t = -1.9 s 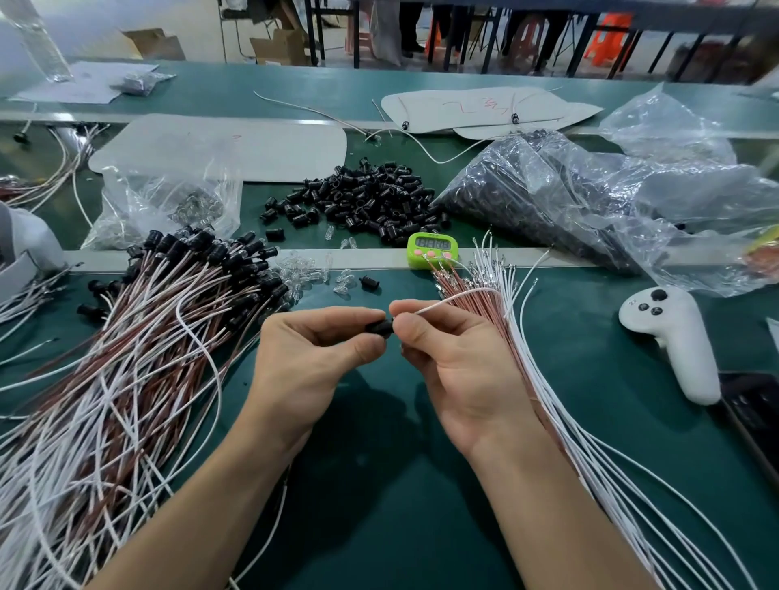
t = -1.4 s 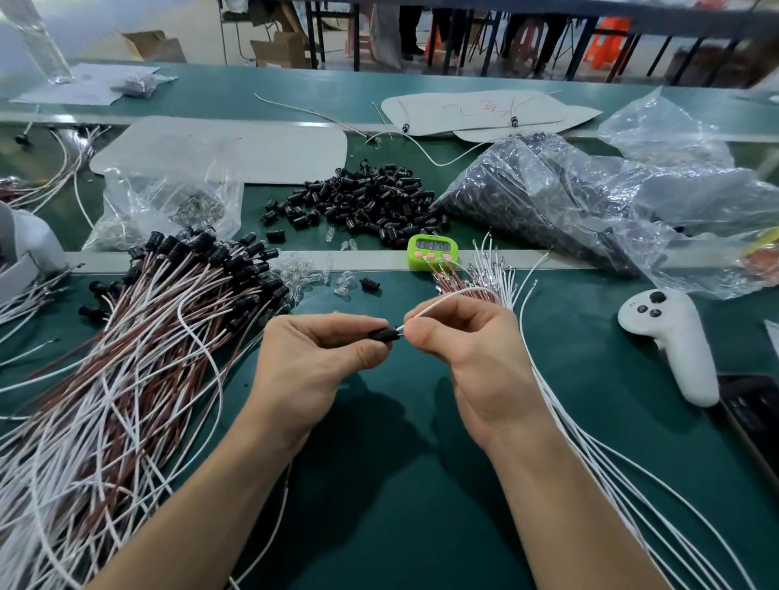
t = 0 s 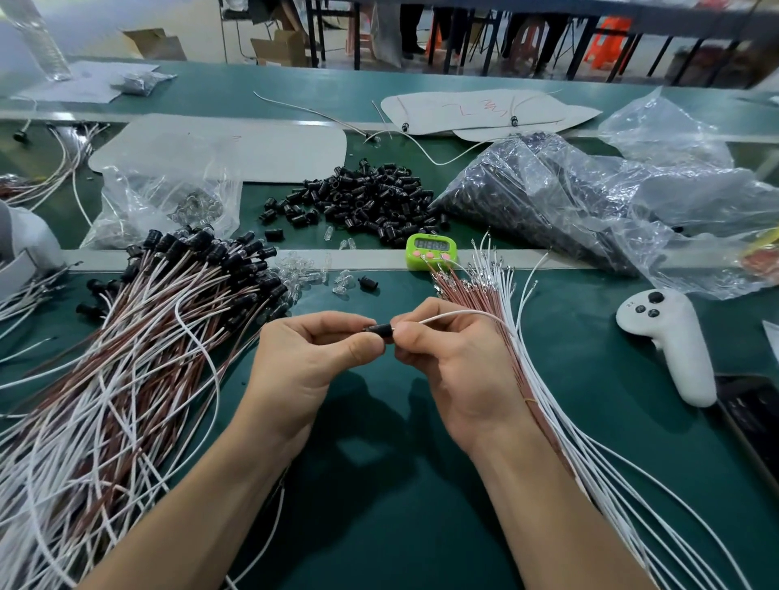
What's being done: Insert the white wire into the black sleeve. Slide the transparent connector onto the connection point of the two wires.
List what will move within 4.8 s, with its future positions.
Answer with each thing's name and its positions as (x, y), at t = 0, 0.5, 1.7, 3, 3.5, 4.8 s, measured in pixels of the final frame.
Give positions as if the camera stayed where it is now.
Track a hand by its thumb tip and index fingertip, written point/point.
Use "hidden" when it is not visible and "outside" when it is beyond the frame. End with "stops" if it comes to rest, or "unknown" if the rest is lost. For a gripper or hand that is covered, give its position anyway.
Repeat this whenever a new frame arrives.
black sleeve: (381, 331) (388, 341) (377, 336) (386, 329) (478, 288) (377, 308)
white wire: (475, 313) (477, 319) (484, 316) (482, 317) (340, 360) (370, 441)
brown wire: hidden (289, 470) hidden hidden (411, 373) (399, 432)
left hand: (383, 350)/(377, 326) (391, 363)/(387, 342) (375, 352)/(371, 334) (362, 323)/(375, 320) (263, 350)/(230, 387) (378, 347)/(372, 312)
right hand: (385, 337)/(401, 337) (393, 339)/(408, 340) (390, 327)/(393, 336) (392, 326)/(390, 322) (483, 280)/(473, 272) (373, 358)/(374, 330)

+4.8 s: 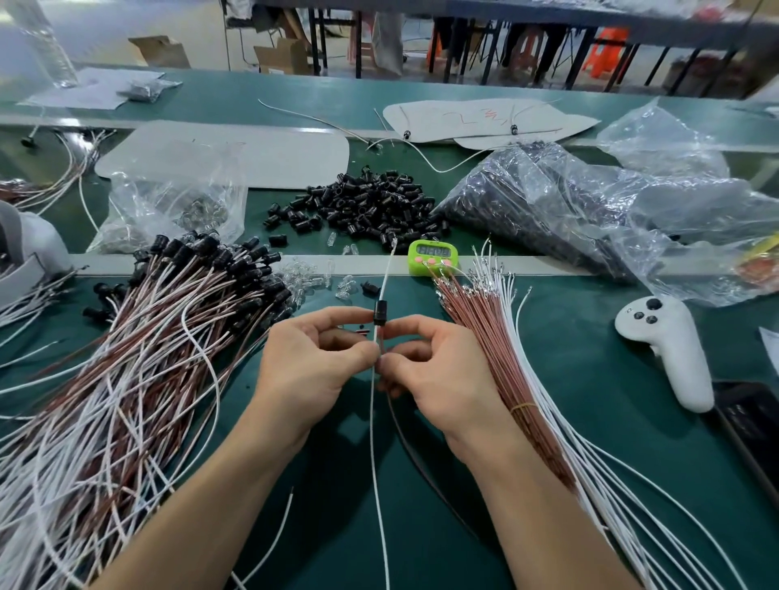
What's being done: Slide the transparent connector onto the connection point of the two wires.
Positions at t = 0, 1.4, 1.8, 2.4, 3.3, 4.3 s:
black sleeve: (380, 313) (395, 331) (384, 344) (374, 339) stops
white wire: (372, 444) (401, 455) (401, 468) (386, 465) stops
brown wire: (402, 435) (439, 443) (441, 452) hidden hidden hidden
left hand: (381, 351)/(376, 317) (389, 339)/(389, 309) (381, 341)/(380, 326) (367, 325)/(372, 315) (361, 325)/(370, 310) (358, 327)/(365, 324)
right hand: (376, 362)/(377, 335) (375, 353)/(388, 334) (371, 363)/(377, 342) (368, 359)/(372, 363) (368, 360)/(373, 367) (369, 362)/(371, 360)

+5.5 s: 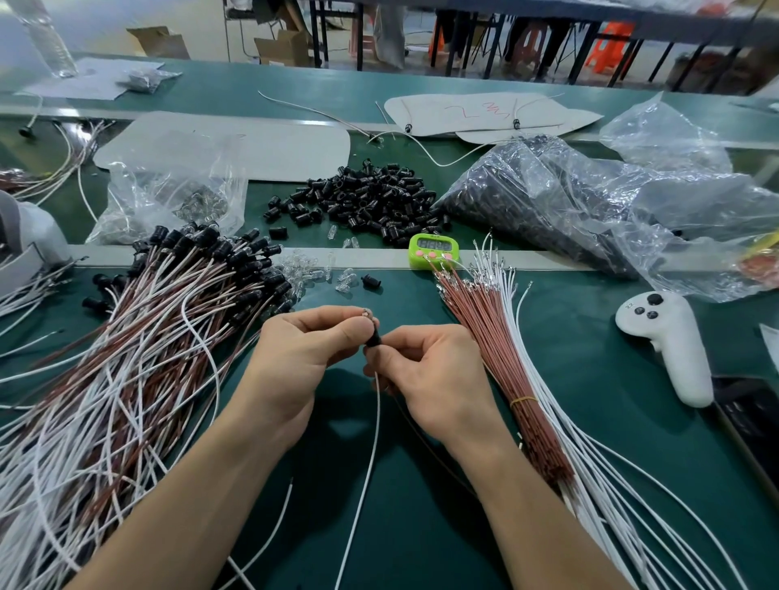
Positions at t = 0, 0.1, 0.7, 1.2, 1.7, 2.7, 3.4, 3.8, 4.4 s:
black sleeve: (372, 338) (371, 338) (365, 334) (370, 337) (369, 329) (325, 326) (369, 354) (371, 357) (364, 357)
white wire: (370, 460) (370, 460) (353, 460) (354, 462) (360, 459) (329, 446) (336, 463) stops
brown wire: (416, 428) (416, 428) (403, 432) (392, 447) (388, 452) (373, 420) (377, 462) stops
left hand: (372, 327)/(373, 316) (371, 328)/(374, 317) (364, 321)/(368, 309) (370, 322)/(374, 312) (362, 320)/(368, 309) (329, 306)/(329, 294) (376, 341)/(386, 330) (378, 341)/(385, 333) (376, 340)/(375, 323)
right hand: (368, 349)/(369, 365) (368, 349)/(369, 365) (357, 344)/(370, 376) (357, 353)/(366, 366) (361, 341)/(368, 363) (354, 292)/(340, 287) (379, 326)/(372, 317) (380, 341)/(374, 324) (372, 337)/(368, 328)

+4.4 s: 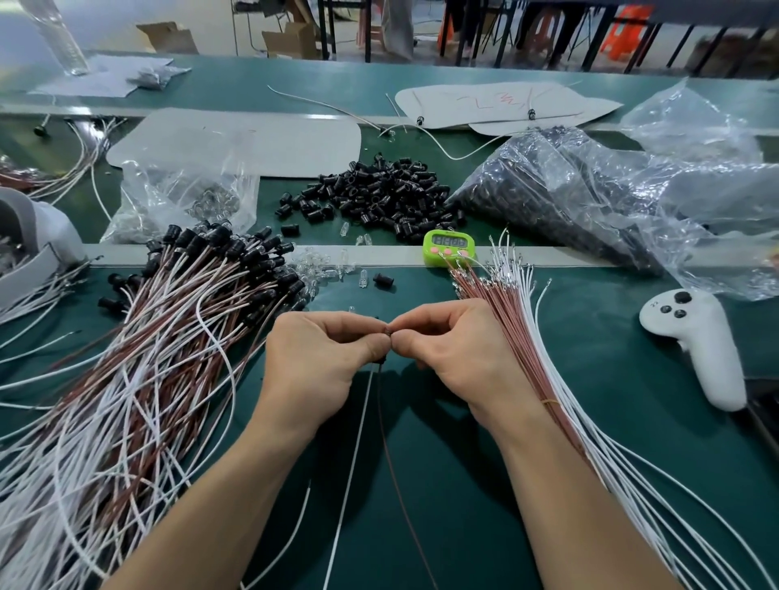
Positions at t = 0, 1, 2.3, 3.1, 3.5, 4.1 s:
white wire: (351, 470) (348, 463) (338, 462) (333, 468) (322, 475) (322, 477)
brown wire: (392, 470) (354, 468) (352, 463) (336, 468) hidden hidden
right hand: (387, 337)/(383, 329) (389, 334)/(385, 329) (391, 318)/(391, 310) (398, 319)/(394, 325) (399, 324)/(395, 328) (391, 317)/(392, 326)

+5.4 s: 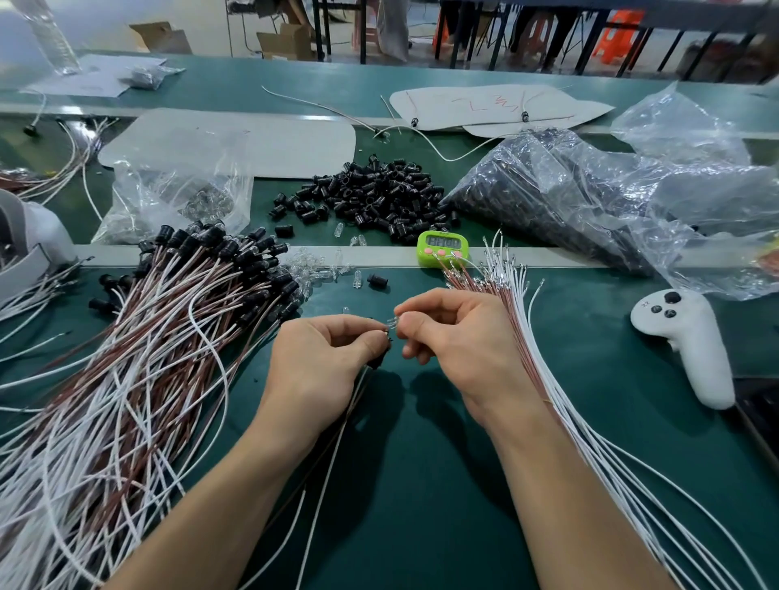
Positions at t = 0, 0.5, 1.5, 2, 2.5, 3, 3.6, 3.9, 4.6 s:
white wire: (329, 472) (333, 472) (339, 466) (345, 470) (344, 474) (350, 472) (354, 465) stops
brown wire: (314, 465) (319, 465) (318, 464) (328, 466) (327, 470) (332, 469) (336, 462) (341, 462) (347, 463)
transparent connector: (391, 322) (388, 330) (384, 328) (385, 334) (379, 331) (377, 325) (376, 318) stops
left hand: (383, 334)/(388, 323) (385, 336)/(391, 329) (374, 335)/(394, 317) (378, 339)/(386, 326) (377, 343)/(387, 325) (378, 345)/(387, 339) (378, 332)/(382, 332) stops
right hand: (399, 323)/(395, 317) (393, 327)/(388, 326) (390, 319)/(387, 320) (390, 327)/(386, 326) (388, 329)/(382, 331) (384, 326)/(379, 327) (377, 328)/(377, 330) (378, 327)/(379, 333) (381, 336)/(382, 335)

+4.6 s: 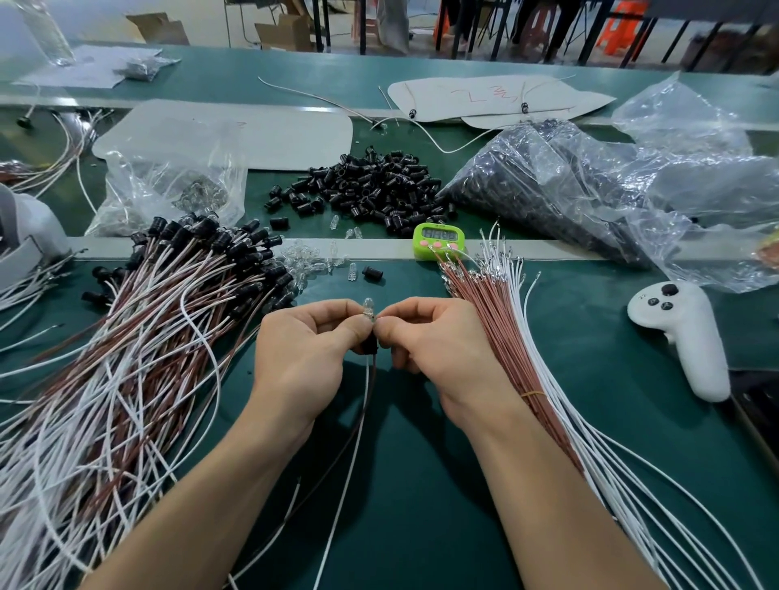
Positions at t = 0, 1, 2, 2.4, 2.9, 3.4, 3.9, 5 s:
black sleeve: (369, 344) (372, 350) (369, 357) (371, 351) (367, 359) (366, 360) (366, 361) (362, 347)
white wire: (352, 460) (349, 465) (340, 472) (327, 469) (315, 474) (307, 480) (311, 477) (320, 465)
brown wire: (340, 455) (335, 460) (332, 474) (317, 469) (311, 470) (306, 471) (301, 473) (310, 462)
transparent connector: (369, 308) (387, 322) (392, 302) (383, 314) (380, 323) (373, 320) (368, 323) (364, 305)
left hand: (367, 324)/(373, 323) (375, 327)/(377, 316) (376, 332)/(385, 322) (387, 324)/(384, 313) (385, 325)/(381, 315) (378, 333)/(382, 318) (370, 335)/(374, 327) (366, 317)/(371, 317)
right hand: (374, 329)/(375, 328) (395, 308)/(395, 307) (405, 300)/(393, 302) (395, 305)/(383, 311) (389, 313)/(378, 321) (384, 314)/(376, 324) (379, 313)/(371, 321) (405, 283)/(401, 272)

